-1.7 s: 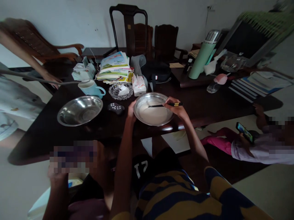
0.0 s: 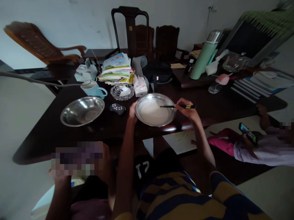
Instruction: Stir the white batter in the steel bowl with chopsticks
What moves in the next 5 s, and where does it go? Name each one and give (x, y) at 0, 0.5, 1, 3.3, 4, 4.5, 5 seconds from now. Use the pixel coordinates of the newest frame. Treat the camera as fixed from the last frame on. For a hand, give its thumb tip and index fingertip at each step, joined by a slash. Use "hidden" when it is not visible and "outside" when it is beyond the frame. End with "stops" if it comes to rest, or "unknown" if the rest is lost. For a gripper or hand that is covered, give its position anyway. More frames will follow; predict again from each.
black chopsticks with gold bands: (177, 106) (166, 108) (170, 114) (169, 112) stops
right hand: (175, 105)/(177, 107) (165, 106)/(168, 108) (169, 112)/(173, 114) (167, 111)/(170, 112) (164, 109)/(168, 111) (168, 111)/(171, 113) (165, 110)/(168, 111)

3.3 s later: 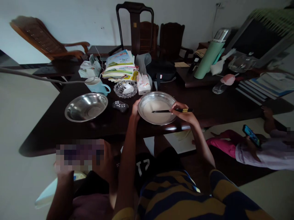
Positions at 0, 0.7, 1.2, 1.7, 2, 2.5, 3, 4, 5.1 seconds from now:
black chopsticks with gold bands: (172, 111) (170, 109) (173, 111) (171, 111) (174, 115) (181, 110) (168, 108) (171, 105) (172, 108)
right hand: (170, 110)/(173, 111) (168, 108)/(171, 109) (171, 110)/(174, 112) (169, 108)/(171, 110) (171, 112)/(174, 114) (178, 109)/(181, 110) (165, 107)/(169, 109) (168, 104)/(172, 106) (169, 106)/(173, 109)

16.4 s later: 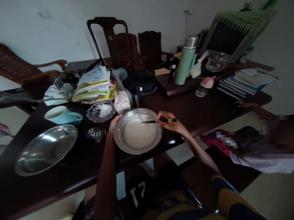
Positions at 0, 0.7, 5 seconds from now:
black chopsticks with gold bands: (159, 121) (166, 128) (165, 129)
right hand: (156, 121)/(159, 122) (162, 126)/(167, 128) (159, 127)/(163, 130)

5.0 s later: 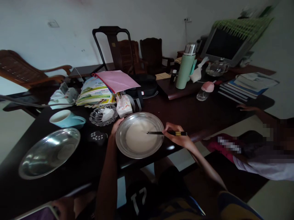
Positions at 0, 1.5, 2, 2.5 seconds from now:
black chopsticks with gold bands: (167, 133) (154, 126) (152, 127) (151, 129)
right hand: (161, 131)/(165, 134) (152, 126)/(155, 127) (151, 128)/(154, 129) (150, 129)/(153, 130)

